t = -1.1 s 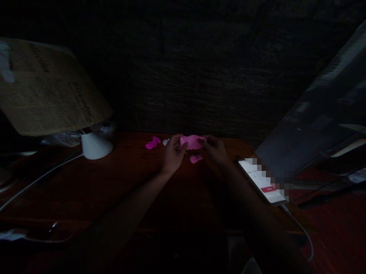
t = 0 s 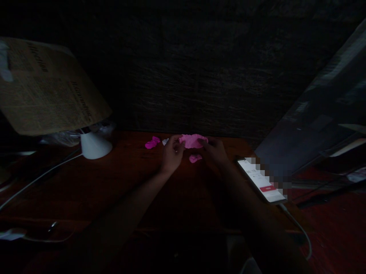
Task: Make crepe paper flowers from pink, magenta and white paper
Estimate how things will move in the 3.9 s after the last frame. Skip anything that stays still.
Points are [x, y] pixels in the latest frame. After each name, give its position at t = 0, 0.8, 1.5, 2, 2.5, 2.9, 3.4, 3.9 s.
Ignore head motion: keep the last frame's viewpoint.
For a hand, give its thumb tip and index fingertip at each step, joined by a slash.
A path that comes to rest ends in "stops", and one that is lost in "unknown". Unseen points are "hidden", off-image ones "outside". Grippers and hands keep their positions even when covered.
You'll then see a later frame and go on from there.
right hand: [199, 139]/[201, 144] [196, 140]/[193, 137] [192, 145]/[192, 136] [192, 146]/[192, 143] [195, 141]/[195, 139] [194, 142]/[194, 140] [194, 143]/[192, 142] [193, 143]/[191, 142]

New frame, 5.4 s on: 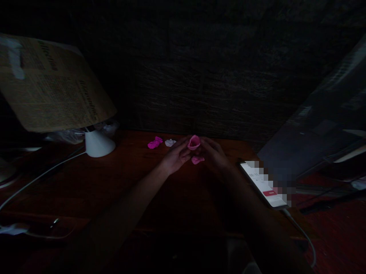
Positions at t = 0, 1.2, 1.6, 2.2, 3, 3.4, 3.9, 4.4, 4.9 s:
large pink crepe paper piece: [194, 142] [201, 147] [203, 155] stops
small pink crepe paper piece: [197, 160] [197, 158] [191, 142] [195, 149] [198, 148] [196, 148] [199, 145] [200, 152] [200, 159]
left hand: [191, 141]/[191, 140] [198, 161]/[201, 158] [190, 145]/[192, 140] [199, 151]/[198, 145] [199, 152]/[198, 150] [199, 150]/[199, 148] [196, 143]/[197, 141] [197, 151]/[199, 147] [208, 167]/[209, 167]
right hand: [200, 141]/[195, 143] [200, 154]/[200, 146] unknown

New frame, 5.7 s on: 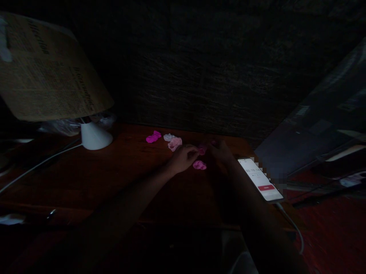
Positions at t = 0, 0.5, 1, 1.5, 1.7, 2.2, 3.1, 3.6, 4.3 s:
large pink crepe paper piece: [202, 150] [198, 146] [196, 142] [198, 145] [197, 145] [193, 146] [191, 148] [194, 151] [201, 163]
small pink crepe paper piece: [200, 165] [200, 165] [200, 165] [200, 165] [200, 165] [200, 165] [199, 165] [206, 153] hidden
left hand: [199, 153]/[202, 155] [197, 153]/[198, 143] [196, 148]/[197, 138] [196, 150]/[193, 140] [196, 151]/[195, 142] [198, 151]/[195, 142] [199, 150]/[194, 150] [203, 155]/[200, 153] [207, 171]/[201, 167]
right hand: [203, 141]/[207, 145] [200, 143]/[199, 145] [204, 136]/[202, 143] [204, 139]/[204, 141] [205, 140]/[203, 138] [199, 153]/[198, 150] [196, 170]/[193, 166] [200, 144]/[202, 150] [221, 128]/[224, 146]

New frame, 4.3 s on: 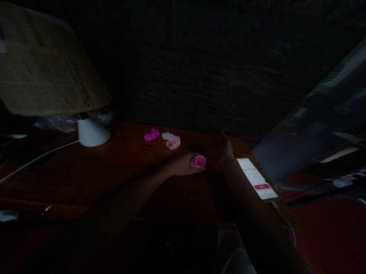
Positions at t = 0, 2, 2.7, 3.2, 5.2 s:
large pink crepe paper piece: [198, 161] [191, 143] [192, 148] [190, 145] hidden
left hand: [204, 169]/[198, 166] [195, 148]/[193, 143] [198, 153]/[196, 148] [194, 143]/[195, 150] [198, 153]/[200, 151]

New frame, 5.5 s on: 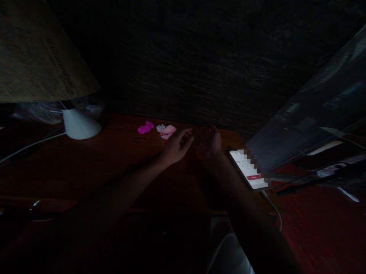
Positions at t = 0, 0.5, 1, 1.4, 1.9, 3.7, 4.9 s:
large pink crepe paper piece: hidden [180, 141] [182, 149] [177, 148] [178, 146] [201, 140] [191, 136]
left hand: [192, 139]/[193, 132] [178, 123]/[191, 135] [194, 139]/[190, 140] [186, 126]/[175, 141] [183, 124]/[186, 137] [201, 150]/[200, 135] [196, 143]/[196, 142]
right hand: [211, 118]/[210, 135] [182, 132]/[179, 125] [206, 124]/[193, 128] [201, 123]/[189, 135] [196, 125]/[189, 139] unknown

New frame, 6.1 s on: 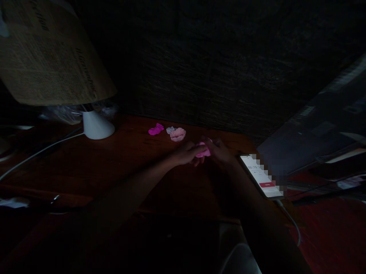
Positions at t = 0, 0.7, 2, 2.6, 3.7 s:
large pink crepe paper piece: [203, 150] [200, 140] [196, 146] [199, 147] [196, 145]
left hand: [206, 145]/[201, 162] [200, 133]/[202, 144] [198, 129]/[200, 140] [203, 136]/[197, 151] [198, 133]/[194, 143]
right hand: [202, 136]/[197, 152] [198, 139]/[197, 153] [195, 138]/[197, 155] [201, 135]/[200, 147] [196, 142]/[198, 152]

